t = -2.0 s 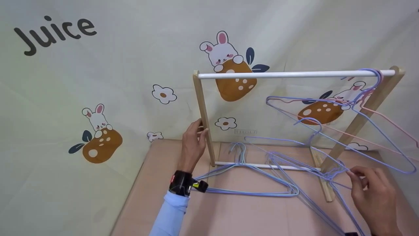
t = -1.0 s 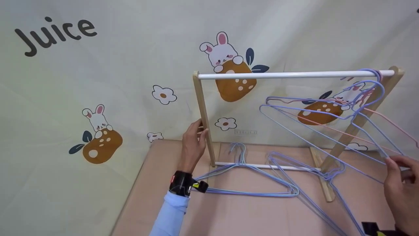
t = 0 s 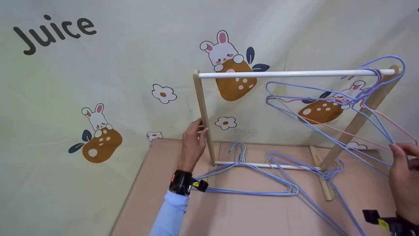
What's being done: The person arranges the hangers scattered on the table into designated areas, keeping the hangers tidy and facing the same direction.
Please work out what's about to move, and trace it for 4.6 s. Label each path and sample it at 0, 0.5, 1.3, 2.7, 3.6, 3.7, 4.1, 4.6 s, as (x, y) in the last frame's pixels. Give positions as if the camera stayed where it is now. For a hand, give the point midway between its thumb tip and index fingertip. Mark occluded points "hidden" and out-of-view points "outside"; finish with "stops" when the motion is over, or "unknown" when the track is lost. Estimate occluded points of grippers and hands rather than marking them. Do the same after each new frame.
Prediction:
light blue wire hanger: (347, 114) (340, 119) (340, 122) (345, 122) stops
right hand: (397, 148) (386, 148) (387, 153) (340, 168) (300, 185) (298, 187) (295, 190) (293, 191)

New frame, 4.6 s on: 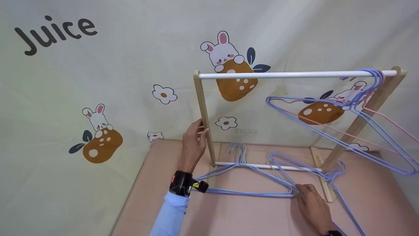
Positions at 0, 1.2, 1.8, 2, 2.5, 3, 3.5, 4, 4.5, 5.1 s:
lavender-blue wire hanger: (244, 178) (244, 179) (244, 180) (244, 180) (241, 183) (239, 188) (238, 191) (238, 192) (240, 192) (244, 188)
right hand: (294, 192) (288, 191) (284, 196) (285, 196) (285, 196) (286, 193) (283, 191) (284, 195) (286, 195) (293, 190)

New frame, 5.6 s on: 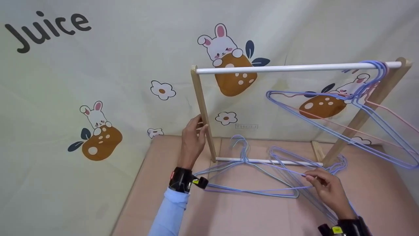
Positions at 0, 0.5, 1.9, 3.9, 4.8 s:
lavender-blue wire hanger: (251, 174) (270, 153) (321, 110) (334, 116) (342, 116)
right hand: (304, 178) (326, 171) (379, 156) (376, 172) (318, 170)

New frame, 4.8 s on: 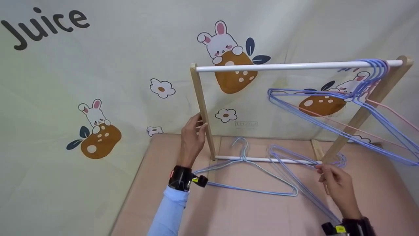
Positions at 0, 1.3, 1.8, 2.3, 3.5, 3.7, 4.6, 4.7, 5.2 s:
mint green wire hanger: (245, 173) (245, 173) (245, 174) (245, 174) (250, 171) (251, 170) (255, 169) (256, 169) (262, 166)
right hand: (318, 169) (273, 182) (274, 181) (274, 181) (280, 181) (280, 181) (285, 179) (286, 179) (295, 176)

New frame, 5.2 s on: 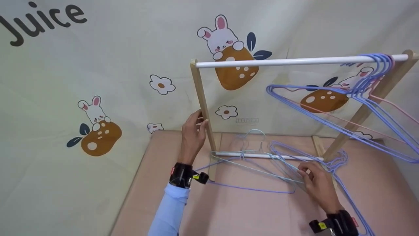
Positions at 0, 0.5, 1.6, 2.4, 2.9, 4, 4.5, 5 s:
mint green wire hanger: (263, 163) (268, 156) (287, 132) (309, 114) (326, 105) (328, 109) (329, 109) (341, 111)
right hand: (296, 173) (304, 168) (326, 152) (350, 141) (363, 137) (358, 141) (361, 146) (346, 146)

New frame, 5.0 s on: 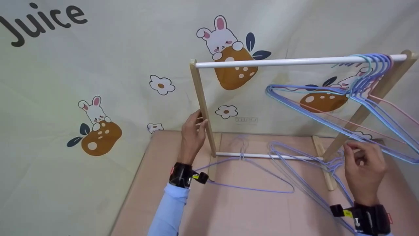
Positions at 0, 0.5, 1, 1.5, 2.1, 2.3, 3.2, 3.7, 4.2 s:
right hand: (345, 147) (310, 158) (284, 167) (274, 173) (271, 179) (272, 180) (274, 179) (279, 178) (281, 177)

